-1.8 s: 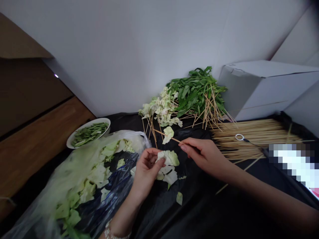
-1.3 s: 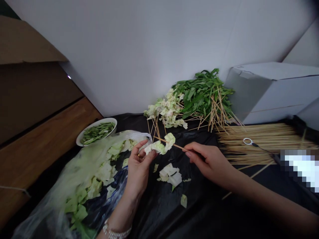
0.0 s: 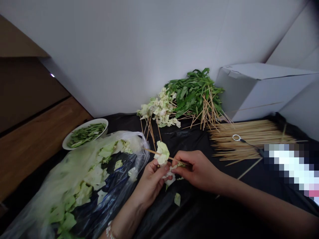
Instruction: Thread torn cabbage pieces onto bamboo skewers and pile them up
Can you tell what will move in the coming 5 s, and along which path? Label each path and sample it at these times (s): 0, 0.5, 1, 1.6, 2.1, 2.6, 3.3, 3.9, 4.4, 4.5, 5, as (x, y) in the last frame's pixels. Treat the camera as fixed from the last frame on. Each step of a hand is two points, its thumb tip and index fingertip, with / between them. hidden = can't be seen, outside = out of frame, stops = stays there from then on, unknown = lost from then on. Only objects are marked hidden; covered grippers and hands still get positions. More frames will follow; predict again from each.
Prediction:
bamboo skewer: (185, 164) (182, 165) (176, 181) (191, 154) (188, 157) (187, 161) (190, 161) (194, 164) (196, 164) stops
pale green cabbage piece: (162, 153) (159, 156) (153, 200) (171, 141) (163, 141) (158, 152) (160, 152) (159, 154) (161, 155) stops
large pale green cabbage piece: (174, 169) (172, 171) (165, 169) (180, 150) (159, 154) (137, 144) (143, 146) (147, 148) (151, 149) (152, 149) (156, 151)
small whitish cabbage piece: hidden hidden hidden (160, 165) (151, 165) (128, 158) (134, 161) (139, 163) (143, 164) (144, 165) (148, 168)
right hand: (173, 171)/(174, 172) (174, 171)/(173, 175) (175, 182)/(168, 182) (175, 155)/(176, 154) (175, 156)/(167, 153) (176, 159)/(165, 155) (176, 159)/(166, 156) (177, 161)/(168, 158) (178, 162)/(171, 163) (178, 162)/(171, 164) (177, 162)/(173, 167)

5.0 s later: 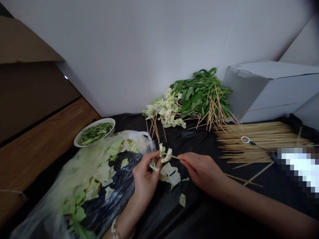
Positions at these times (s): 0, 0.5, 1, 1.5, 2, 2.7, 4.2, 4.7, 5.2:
bamboo skewer: (202, 166) (196, 161) (199, 162) (199, 164) (202, 164) (201, 165) (200, 161) (202, 163) (203, 166)
pale green cabbage piece: (167, 156) (171, 149) (171, 150) (170, 153) stops
small whitish cabbage piece: (154, 167) (151, 161) (161, 161) (155, 150) (154, 148) (161, 152) (163, 149) (162, 150) (162, 152)
white cabbage piece: (169, 170) (169, 170) (169, 170) (169, 170) (169, 170) (169, 170) (150, 146) stops
left hand: (160, 160)/(161, 155) (165, 158)/(157, 147) (163, 168)/(162, 150) (160, 153)/(154, 152) (157, 152)/(153, 151) (160, 158)/(159, 154) (155, 151)/(153, 151) (156, 151)/(152, 149) (156, 154)/(154, 151)
right hand: (183, 162)/(179, 167) (184, 157)/(178, 159) (183, 157)/(178, 160) (184, 159)/(177, 158) (183, 160)/(177, 160) (183, 161)/(177, 161) (184, 158)/(177, 158) (183, 160)/(176, 159) (183, 161)/(177, 162)

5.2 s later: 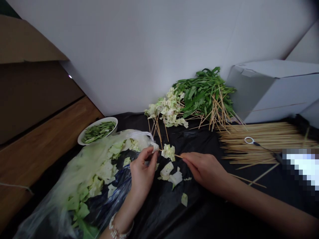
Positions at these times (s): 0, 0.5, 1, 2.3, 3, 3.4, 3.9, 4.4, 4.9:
bamboo skewer: (205, 166) (206, 168) (205, 167) (199, 158) (200, 165) (199, 164) (204, 163) (204, 166) (199, 161)
pale green cabbage piece: (172, 153) (172, 154) (172, 155) (175, 144) (172, 153) (172, 152) (173, 152) (173, 152) (174, 147)
large pale green cabbage piece: (168, 151) (168, 153) (168, 154) (172, 142) (168, 151) (168, 151) (169, 149) (170, 151) (170, 145)
small whitish cabbage piece: (164, 151) (165, 152) (165, 153) (169, 142) (165, 151) (165, 151) (167, 149) (167, 150) (167, 144)
white cabbage piece: (155, 146) (158, 148) (160, 150) (165, 139) (160, 150) (162, 151) (163, 149) (165, 150) (162, 144)
cream cabbage piece: (167, 169) (167, 169) (167, 169) (167, 160) (153, 142) (158, 143) (160, 143) (164, 145) (164, 138)
left hand: (158, 153)/(156, 150) (160, 155)/(160, 151) (160, 156)/(161, 151) (168, 164)/(168, 156) (155, 149)/(152, 146) (159, 152)/(155, 147) (159, 153)/(159, 146) (161, 154)/(161, 146) (165, 156)/(159, 142)
right hand: (186, 160)/(179, 161) (186, 161)/(181, 164) (185, 161)/(180, 163) (188, 153)/(183, 156) (184, 160)/(180, 165) (184, 160)/(180, 164) (186, 159)/(181, 161) (185, 159)/(181, 164) (186, 156)/(182, 161)

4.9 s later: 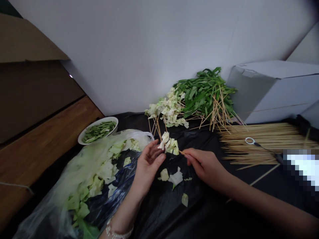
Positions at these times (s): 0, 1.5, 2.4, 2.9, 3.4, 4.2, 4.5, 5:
bamboo skewer: (199, 161) (217, 93) (165, 122) stops
bamboo skewer: hidden hidden hidden hidden (259, 137) (213, 148) (210, 149) (215, 158)
pale green cabbage piece: (175, 147) (222, 64) hidden hidden hidden hidden hidden hidden
large pale green cabbage piece: (171, 145) (223, 58) hidden hidden hidden hidden hidden hidden
small whitish cabbage piece: (168, 144) (223, 54) hidden hidden hidden hidden hidden hidden
white cabbage piece: (163, 144) (222, 50) hidden hidden hidden hidden hidden hidden
cream cabbage piece: (165, 137) (222, 46) hidden hidden hidden hidden hidden hidden
small yellowish cabbage piece: (164, 175) (164, 175) (164, 175) (164, 175) (164, 175) (164, 175) (165, 175) (172, 160)
left hand: (166, 156)/(160, 142) (180, 170)/(182, 157) (177, 167)/(182, 159) (175, 163)/(180, 160) (173, 161)/(177, 158) (166, 165)/(168, 163) (167, 175)/(167, 173) (170, 162)/(170, 157)
right hand: (187, 156)/(183, 161) (211, 116)/(208, 119) (170, 127)/(168, 130) (225, 136)/(221, 139) (233, 137)/(231, 140) (199, 152)/(190, 152) (194, 151)/(186, 152) (186, 155)/(181, 157)

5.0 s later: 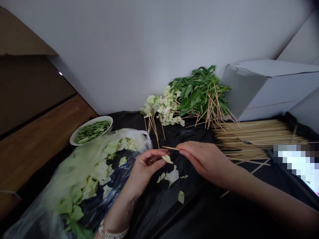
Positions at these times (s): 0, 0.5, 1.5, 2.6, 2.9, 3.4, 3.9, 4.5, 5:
bamboo skewer: (209, 155) (206, 161) (208, 156) (212, 162) (212, 160) (209, 159) (212, 162) (203, 166) (204, 154)
small yellowish cabbage piece: (167, 159) (171, 158) (162, 150) (165, 153) (164, 152) (157, 150) (161, 152) (173, 159) (177, 147)
left hand: (166, 161)/(165, 156) (171, 162)/(169, 153) (164, 155)/(160, 151) (164, 156)/(162, 154) (163, 155)/(160, 147) (154, 152)/(156, 145) (158, 154)/(159, 148) (172, 161)/(170, 158) (175, 175)/(172, 169)
right hand: (181, 153)/(176, 155) (174, 163)/(174, 162) (181, 154)/(178, 156) (182, 158)/(181, 163) (180, 156)/(176, 159) (180, 154)/(180, 159) (182, 157)/(181, 163) (180, 162)/(176, 166) (183, 150)/(181, 153)

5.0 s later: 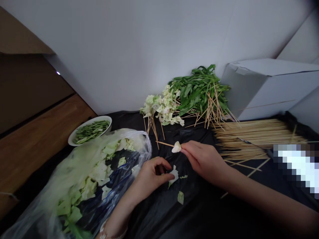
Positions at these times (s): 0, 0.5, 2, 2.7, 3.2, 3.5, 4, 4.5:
bamboo skewer: (203, 154) (203, 154) (204, 160) (207, 162) (210, 161) (204, 165) (200, 161) (200, 163)
small yellowish cabbage piece: (176, 147) (177, 148) (174, 154) (175, 154) (175, 154) (173, 158) (175, 153) (173, 157)
white angular cabbage piece: (173, 175) (172, 167) (156, 148) (159, 149) (161, 150) (167, 154) (168, 150) (166, 154)
left hand: (175, 176)/(172, 169) (173, 173)/(175, 163) (154, 152)/(155, 146) (157, 154)/(157, 148) (159, 155)/(159, 149) (165, 159)/(165, 154) (142, 147)/(144, 150) (122, 151)/(116, 142)
right hand: (183, 150)/(180, 153) (183, 151)/(180, 154) (181, 156)/(177, 159) (182, 159)/(178, 163) (183, 158)/(180, 163) (180, 161)/(175, 165) (180, 156)/(177, 160) (178, 159)/(177, 166)

